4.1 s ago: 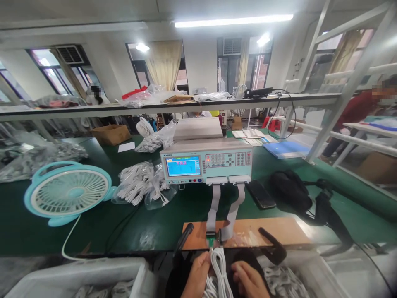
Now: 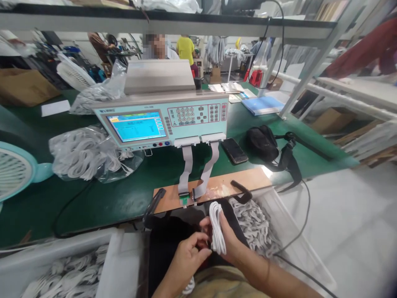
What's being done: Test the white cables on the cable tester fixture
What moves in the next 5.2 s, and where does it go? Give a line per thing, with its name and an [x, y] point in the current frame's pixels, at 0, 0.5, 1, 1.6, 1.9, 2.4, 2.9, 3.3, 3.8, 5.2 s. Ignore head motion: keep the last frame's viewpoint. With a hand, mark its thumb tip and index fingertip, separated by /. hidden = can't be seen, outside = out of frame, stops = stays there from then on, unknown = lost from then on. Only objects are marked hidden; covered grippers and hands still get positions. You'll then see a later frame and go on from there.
coiled white cable: [217, 228] [216, 228] [208, 257] [193, 230] [196, 225] [194, 225] [193, 223] [192, 222] [193, 223] hidden
coiled white cable: [189, 286] [199, 277] [177, 257] [185, 264] [189, 252] [176, 251] [186, 242] [187, 240] [185, 241] [206, 231]
left hand: [210, 250]/[211, 242] [205, 243]/[210, 236] [205, 252]/[209, 253] [190, 218]/[190, 225] [192, 215]/[192, 218] [189, 216]/[189, 225] [186, 211]/[189, 218] [187, 212]/[190, 219] [188, 208]/[191, 213] [196, 229]/[198, 241]
right hand: [220, 211]/[202, 225] [221, 223]/[206, 220] [210, 247]/[206, 245] [199, 217]/[198, 220] [197, 210]/[199, 216] [194, 208]/[198, 215] [193, 207]/[197, 214] [192, 206]/[193, 214] [193, 207]/[192, 213] [207, 240]/[202, 221]

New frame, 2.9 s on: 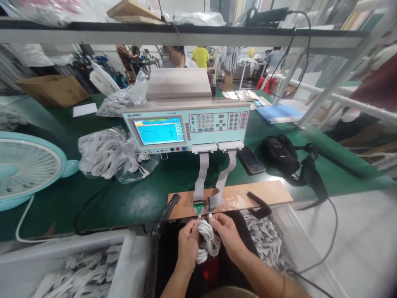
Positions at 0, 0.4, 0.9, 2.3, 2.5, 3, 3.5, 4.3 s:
coiled white cable: [201, 256] [201, 254] [200, 255] [223, 247] [224, 254] [211, 263] [210, 239] [212, 236]
left hand: [201, 222]/[204, 229] [202, 222]/[204, 230] [204, 218]/[206, 224] [213, 243]/[214, 257] [217, 248]/[216, 260] [208, 241]/[210, 247] [204, 226]/[207, 231] [200, 222]/[200, 234]
right hand: [210, 218]/[212, 226] [210, 217]/[209, 225] [210, 218]/[207, 224] [225, 258]/[219, 235] [224, 269]/[217, 242] [217, 252]/[213, 254] [212, 219]/[214, 225] [212, 216]/[212, 223]

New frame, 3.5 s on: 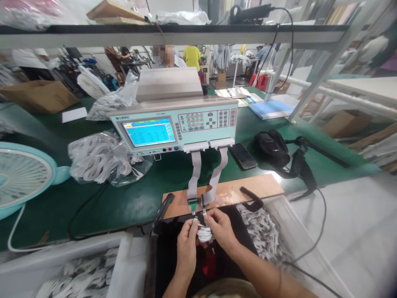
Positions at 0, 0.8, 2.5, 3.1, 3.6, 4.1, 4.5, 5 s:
coiled white cable: [204, 234] [206, 231] [200, 233] [205, 233] [235, 247] hidden hidden hidden
coiled white cable: hidden hidden hidden [167, 267] [197, 276] [216, 250] [218, 248] [208, 260]
coiled white cable: hidden hidden hidden [155, 290] [187, 289] [206, 281] [198, 258] [198, 259]
left hand: [198, 222]/[201, 226] [195, 218]/[194, 230] unknown
right hand: [206, 215]/[208, 221] [205, 212]/[206, 219] [196, 218]/[199, 217] [203, 213]/[204, 221] [230, 228]/[234, 236] [215, 280]/[205, 258] [219, 260]/[211, 244] [209, 244]/[208, 248]

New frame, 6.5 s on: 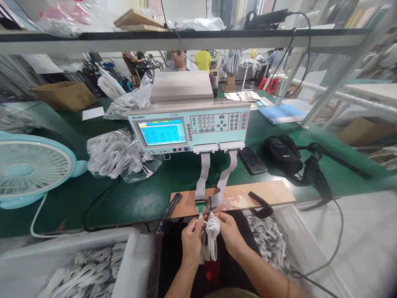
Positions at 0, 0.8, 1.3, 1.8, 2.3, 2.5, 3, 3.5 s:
coiled white cable: [213, 234] [211, 233] [248, 251] hidden hidden hidden hidden hidden
coiled white cable: [203, 251] [202, 242] [207, 264] [230, 249] [224, 266] [218, 257] [210, 235] [213, 234]
left hand: [204, 219]/[207, 224] [203, 213]/[205, 223] [198, 225]/[205, 235] [221, 244]/[219, 228] [221, 265]/[228, 266] [215, 246]/[215, 244] [207, 224]/[208, 222] [203, 220]/[204, 230]
right hand: [211, 215]/[209, 221] [212, 216]/[210, 223] [242, 233]/[247, 240] [229, 241]/[221, 246] [224, 252]/[222, 234] [218, 249]/[220, 257] [211, 220]/[210, 226] [209, 216]/[211, 224]

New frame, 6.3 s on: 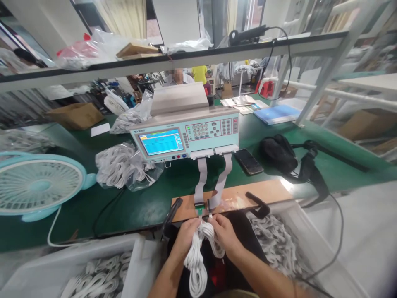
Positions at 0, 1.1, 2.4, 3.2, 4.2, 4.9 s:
coiled white cable: [194, 251] [240, 241] [214, 237] [213, 237] [209, 236] [258, 242]
coiled white cable: [198, 276] [218, 275] [211, 272] [201, 267] [202, 250] [215, 273]
left hand: [204, 218]/[205, 227] [229, 271]/[232, 259] [208, 228]/[209, 227] [202, 222]/[204, 230] [203, 217]/[206, 226] [202, 228]/[207, 236]
right hand: [208, 219]/[211, 228] [239, 224]/[225, 224] [212, 221]/[214, 230] [208, 216]/[208, 223] [209, 217]/[207, 225] [252, 236]/[253, 238]

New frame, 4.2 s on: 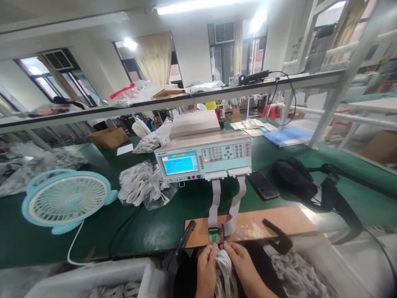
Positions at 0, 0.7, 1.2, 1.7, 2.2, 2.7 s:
coiled white cable: [225, 269] [283, 284] hidden hidden hidden hidden
coiled white cable: [218, 286] outside outside outside [229, 274] [223, 270]
left hand: [219, 245]/[221, 256] [218, 258]/[223, 268] [241, 295]/[231, 280] [235, 292]/[232, 297] [225, 262]/[224, 263] [217, 251]/[220, 261]
right hand: [225, 245]/[222, 254] [275, 275]/[276, 279] [241, 294]/outside [235, 277]/[233, 282] [226, 248]/[228, 258] [225, 245]/[227, 257]

